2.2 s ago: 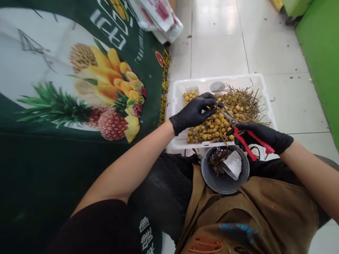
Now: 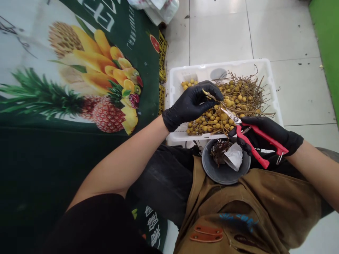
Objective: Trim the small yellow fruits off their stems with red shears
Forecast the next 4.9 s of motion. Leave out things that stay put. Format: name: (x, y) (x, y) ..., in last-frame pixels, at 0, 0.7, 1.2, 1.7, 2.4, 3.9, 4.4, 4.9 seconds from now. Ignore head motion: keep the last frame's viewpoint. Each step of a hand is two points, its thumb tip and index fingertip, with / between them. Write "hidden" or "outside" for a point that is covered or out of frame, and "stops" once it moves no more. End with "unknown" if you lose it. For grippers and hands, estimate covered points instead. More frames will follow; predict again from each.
red-handled shears: (247, 132) (247, 132) (248, 132) (249, 136) (246, 135) (273, 120) (273, 116) (279, 111)
longan sprig with yellow fruits: (218, 101) (212, 94) (211, 95) (209, 89) (208, 89) hidden hidden hidden
left hand: (222, 105)/(221, 101) (215, 96)/(212, 92) (215, 91)/(212, 92) (214, 85)/(209, 86) (207, 80)/(202, 83) unknown
right hand: (239, 121)/(236, 134) (236, 121)/(243, 134) (237, 121)/(240, 135) (240, 126)/(243, 140) (238, 127)/(241, 141) (267, 106)/(262, 117) (262, 113)/(264, 117) (267, 114)/(268, 116)

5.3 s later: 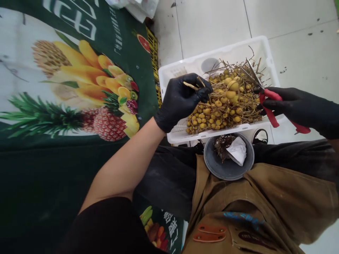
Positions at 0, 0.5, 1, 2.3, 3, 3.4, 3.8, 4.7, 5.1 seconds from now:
red-handled shears: (269, 97) (269, 98) (257, 112) hidden (246, 119) (249, 124) (278, 110) (284, 105) (252, 119)
longan sprig with yellow fruits: (216, 92) (208, 87) (209, 87) (206, 85) (202, 79) (201, 84) hidden hidden hidden
left hand: (216, 88)/(209, 92) (207, 73)/(201, 80) (208, 70)/(203, 81) (199, 71)/(198, 76) (190, 61)/(190, 73) (195, 65)/(193, 79) unknown
right hand: (254, 104)/(263, 108) (260, 108)/(259, 100) (247, 108)/(251, 120) unknown

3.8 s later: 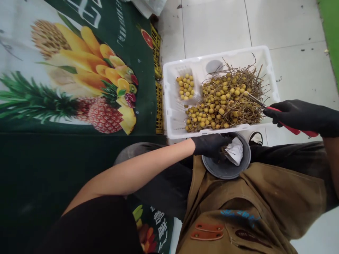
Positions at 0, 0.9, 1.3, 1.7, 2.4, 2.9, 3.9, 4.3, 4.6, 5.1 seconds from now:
red-handled shears: (274, 111) (279, 107) (251, 118) (244, 118) (243, 113) (239, 111) (242, 122) (240, 120) (244, 128) (248, 128)
thick forked longan branch: hidden (217, 90) (214, 87) (219, 89) (215, 87) (215, 86) (211, 79) (211, 79) (206, 78) (204, 77)
right hand: (254, 109)/(277, 124) (270, 95)/(272, 114) (242, 121)/(249, 128) (244, 120)/(245, 115) (244, 114)/(246, 112) (242, 112)/(244, 115) (237, 127)/(243, 132) (231, 121)/(238, 128) (234, 126)/(239, 134) (237, 121)/(237, 130)

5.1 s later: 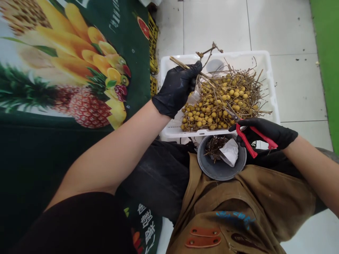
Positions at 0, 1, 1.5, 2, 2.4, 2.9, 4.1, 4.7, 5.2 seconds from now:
red-handled shears: (244, 130) (239, 128) (281, 105) (280, 107) (265, 102) (266, 102) (263, 117) (273, 108) (265, 115)
thick forked longan branch: (204, 75) (204, 75) (220, 137) hidden hidden hidden hidden hidden hidden
thin longan sprig bunch: hidden hidden hidden hidden (217, 105) (222, 91) (227, 88) (223, 85) (226, 98)
left hand: (203, 60)/(192, 75) (201, 61)/(192, 76) (228, 134)/(222, 134) unknown
right hand: (234, 122)/(233, 131) (229, 123)/(233, 131) (270, 98)/(267, 112) (263, 111)/(266, 114) (253, 106)/(259, 111) (262, 113)/(256, 100) (258, 108)/(256, 122) (260, 113)/(257, 113) (261, 122)/(257, 116)

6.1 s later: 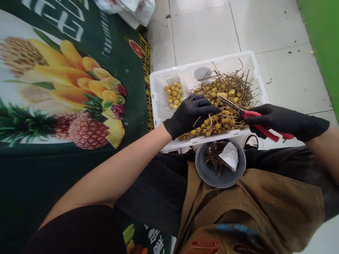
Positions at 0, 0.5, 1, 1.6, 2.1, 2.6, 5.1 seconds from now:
red-handled shears: (252, 117) (247, 117) (243, 117) (236, 123) (230, 119) (226, 122) (241, 127)
thin longan sprig bunch: (212, 113) (200, 90) (205, 93) (209, 92) (213, 97) (210, 98) (192, 95)
left hand: (212, 117)/(219, 113) (209, 90)/(205, 91) (214, 94)/(209, 94) (218, 91)/(214, 92) (222, 93)/(215, 95) (220, 97)/(213, 99) (201, 86)/(198, 94)
right hand: (234, 122)/(251, 129) (247, 122)/(244, 113) (247, 123)/(244, 118) (237, 125)/(235, 119) (233, 122)/(235, 123) (232, 124)/(232, 126) (233, 119)/(234, 129)

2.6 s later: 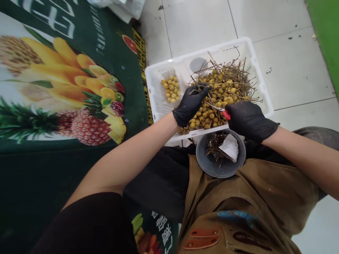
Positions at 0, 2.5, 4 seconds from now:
red-handled shears: (224, 112) (238, 115) (263, 96)
thin longan sprig bunch: (207, 88) (186, 85) hidden
left hand: (216, 87)/(209, 89) (194, 73)/(193, 83) (223, 162)/(225, 155)
right hand: (229, 114)/(230, 116) (230, 108)/(231, 118) (243, 97)/(248, 102)

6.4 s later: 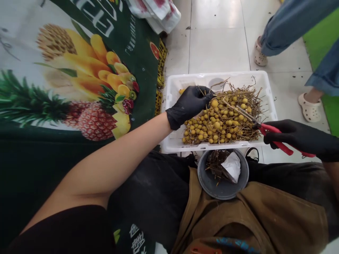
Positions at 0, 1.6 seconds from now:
red-handled shears: (266, 131) (249, 137)
longan sprig with yellow fruits: (218, 98) (230, 108)
left hand: (216, 94)/(213, 102) (229, 109)/(228, 107)
right hand: (258, 136)/(262, 138) (235, 133)/(243, 142)

